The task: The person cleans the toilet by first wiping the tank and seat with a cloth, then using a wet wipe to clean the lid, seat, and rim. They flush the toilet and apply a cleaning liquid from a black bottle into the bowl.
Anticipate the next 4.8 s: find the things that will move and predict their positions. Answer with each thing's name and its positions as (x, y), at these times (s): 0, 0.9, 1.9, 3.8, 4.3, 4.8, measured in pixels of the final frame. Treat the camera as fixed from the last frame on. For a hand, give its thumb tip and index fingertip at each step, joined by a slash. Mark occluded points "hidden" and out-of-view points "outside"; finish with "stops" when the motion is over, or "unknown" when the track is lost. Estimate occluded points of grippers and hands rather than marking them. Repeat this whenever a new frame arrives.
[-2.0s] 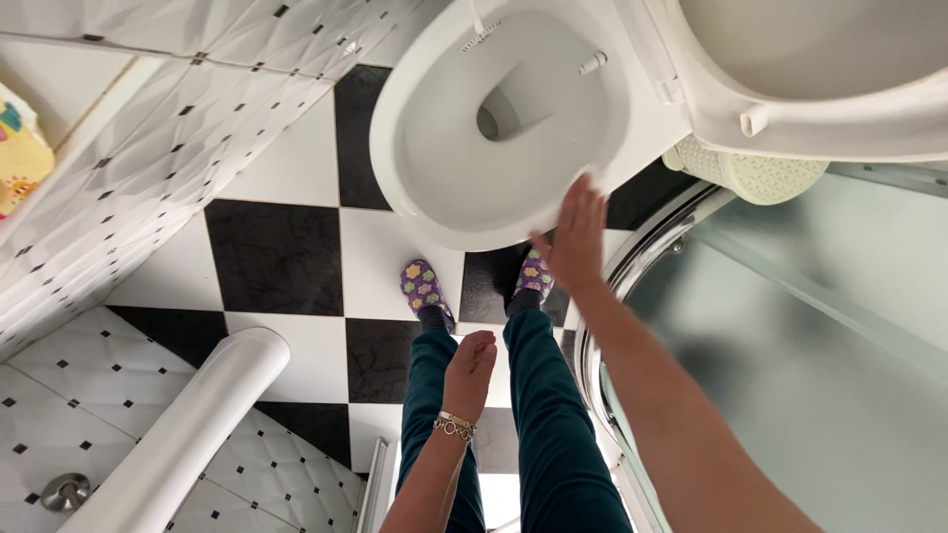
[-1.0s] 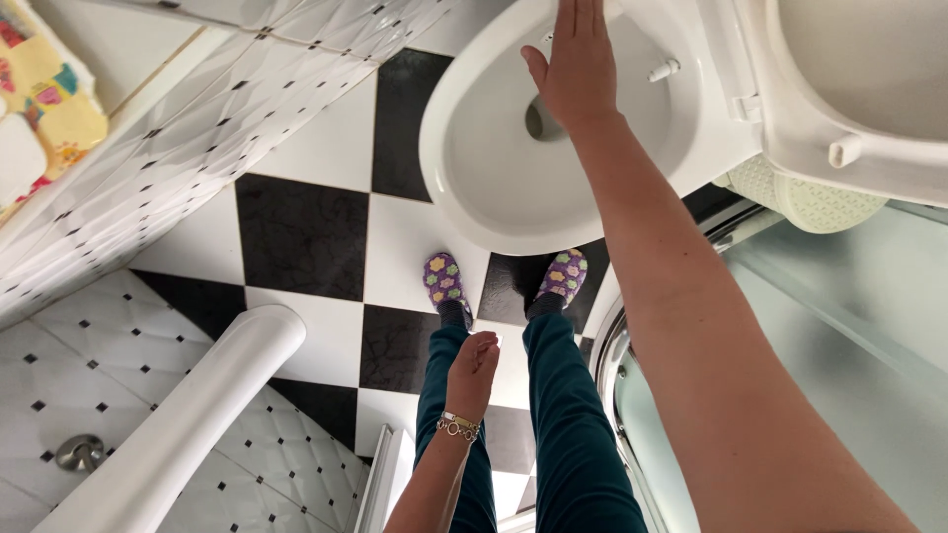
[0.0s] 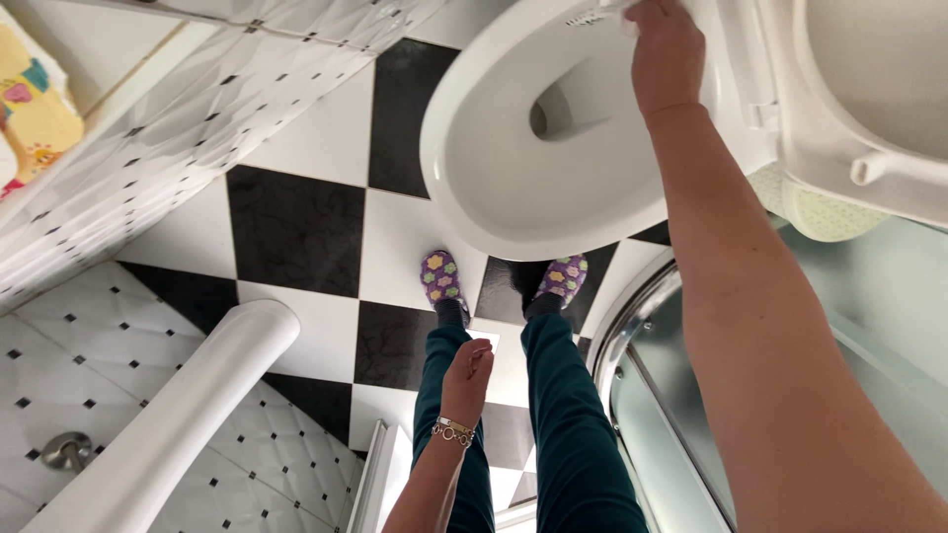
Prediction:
crumpled white wet wipe: (628, 21) (586, 15) (541, 68) hidden (547, 114) hidden
right hand: (649, 34)/(633, 18) (598, 13)/(613, 27) (541, 72)/(563, 79) unknown

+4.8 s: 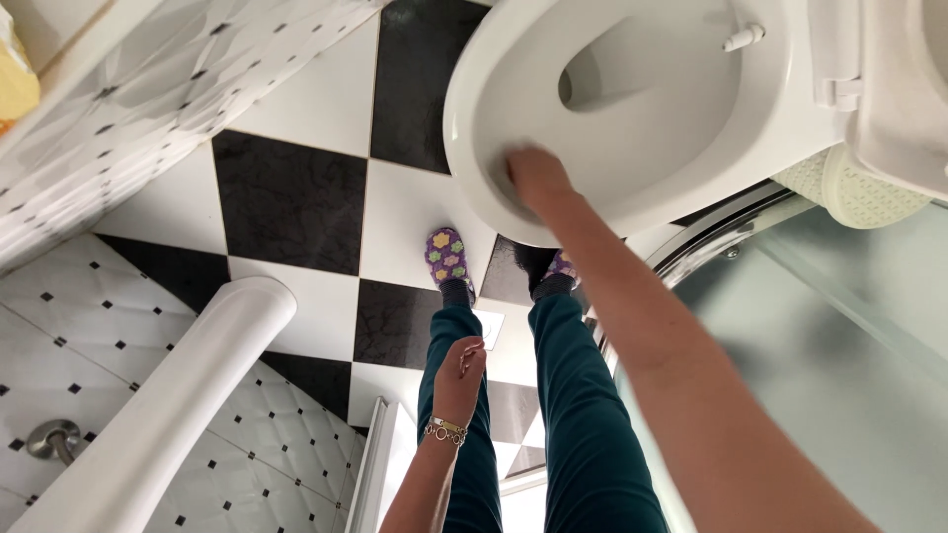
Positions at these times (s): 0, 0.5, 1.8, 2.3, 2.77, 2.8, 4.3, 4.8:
crumpled white wet wipe: hidden hidden (470, 74) (741, 168) hidden hidden hidden hidden
left hand: (479, 352)/(479, 340) (483, 356)/(483, 344) (460, 358)/(459, 347) (451, 389)/(437, 357) (476, 390)/(462, 353) (476, 387)/(461, 352) unknown
right hand: (519, 160)/(517, 164) (556, 60)/(556, 53) (459, 81)/(461, 66) (744, 184)/(754, 176) (831, 188)/(850, 167) (837, 186)/(855, 174) unknown

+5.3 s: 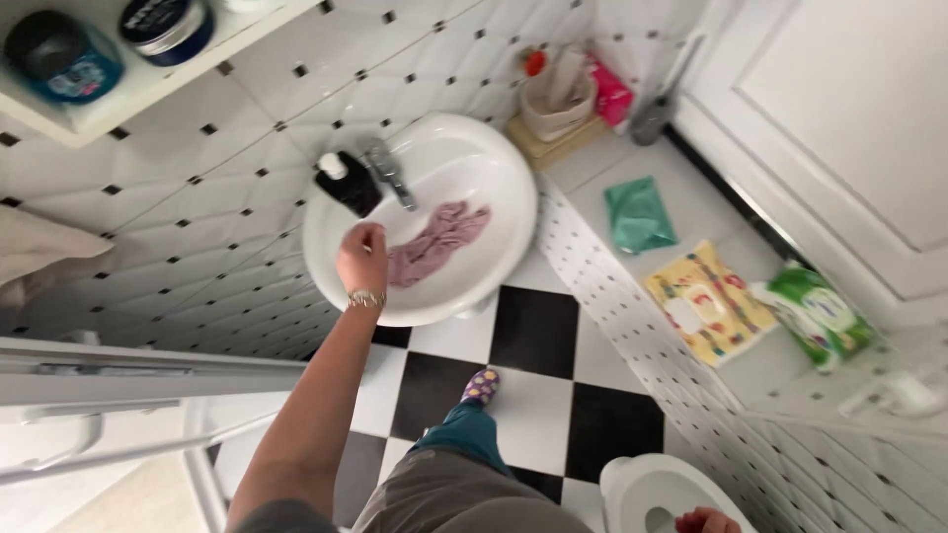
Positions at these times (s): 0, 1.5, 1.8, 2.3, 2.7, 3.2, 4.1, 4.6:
black soap dispenser with white pump: (348, 182) outside outside outside outside outside outside outside
left hand: (379, 235)/(382, 229) outside outside outside outside outside outside outside

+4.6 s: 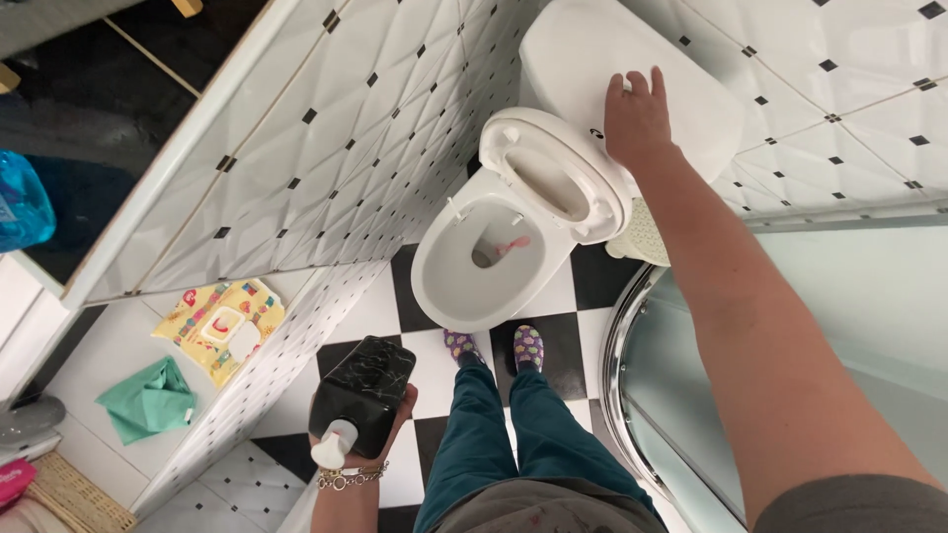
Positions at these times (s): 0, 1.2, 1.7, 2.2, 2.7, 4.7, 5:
black soap dispenser with white pump: (361, 397) (335, 422) (332, 428) (377, 369) (440, 327) (368, 395) (300, 520)
left hand: (330, 380)/(362, 358) (294, 425)/(328, 391) (292, 416)/(321, 393) (348, 352)/(361, 353) (408, 318)/(419, 320) (355, 360)/(378, 357) (377, 480)/(343, 438)
right hand: (620, 124)/(619, 74) (638, 292)/(640, 315) (625, 292)/(624, 312) (548, 322)/(547, 303) (448, 316)/(466, 302) (454, 452)/(473, 357) (450, 506)/(451, 418)

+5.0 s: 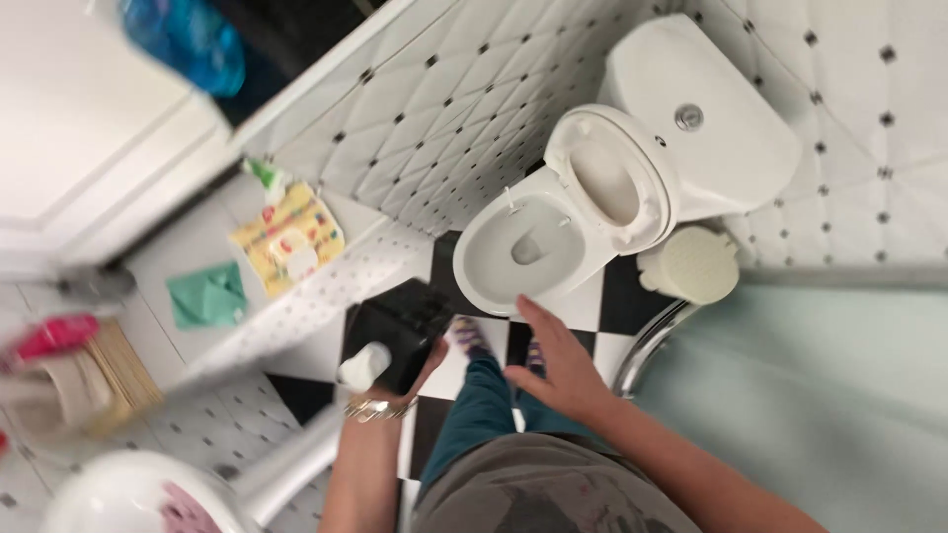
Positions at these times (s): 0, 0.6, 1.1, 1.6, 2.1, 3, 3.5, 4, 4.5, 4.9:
black soap dispenser with white pump: (394, 338) outside outside outside outside hidden hidden hidden hidden hidden
left hand: (448, 341)/(427, 306) outside outside outside outside (282, 443)/(300, 429) (399, 337)/(411, 335) (491, 302)/(500, 301) (482, 338)/(491, 337) (485, 331)/(494, 331)
right hand: (503, 375)/(518, 307) outside/(327, 512) outside outside outside (619, 305)/(611, 313) (677, 255)/(695, 248) (560, 224)/(561, 182) (577, 198)/(556, 160) (565, 196)/(558, 170)

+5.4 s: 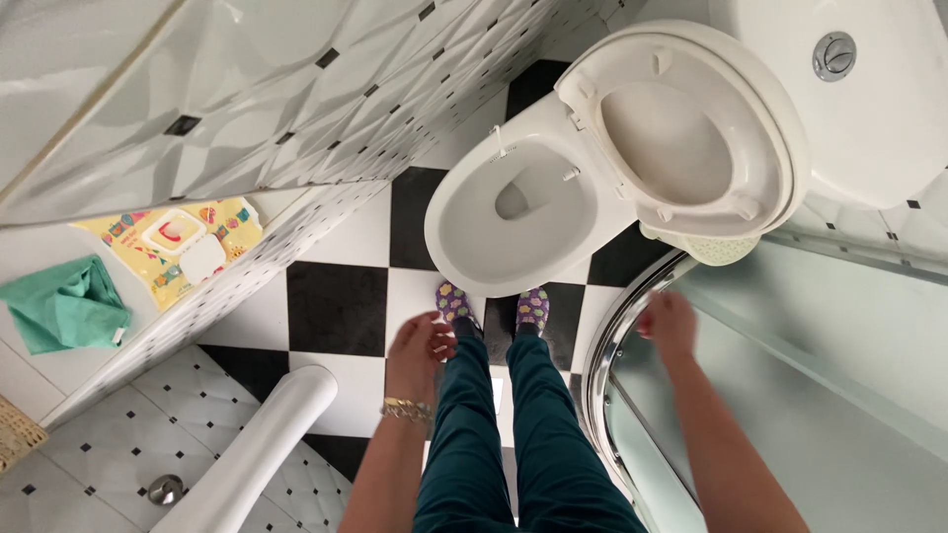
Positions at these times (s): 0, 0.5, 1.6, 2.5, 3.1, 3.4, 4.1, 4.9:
left hand: (427, 320)/(437, 315) (300, 352)/(290, 352) outside (101, 222)/(49, 180) (112, 220)/(51, 175) (116, 217)/(50, 174) (112, 215)/(49, 173) (100, 216)/(70, 205)
right hand: (655, 293)/(651, 309) (484, 355)/(475, 341) (39, 274)/(53, 262) (76, 197)/(81, 195) (29, 219)/(27, 215) (45, 196)/(31, 185) (55, 192)/(49, 185) (58, 188)/(62, 185)

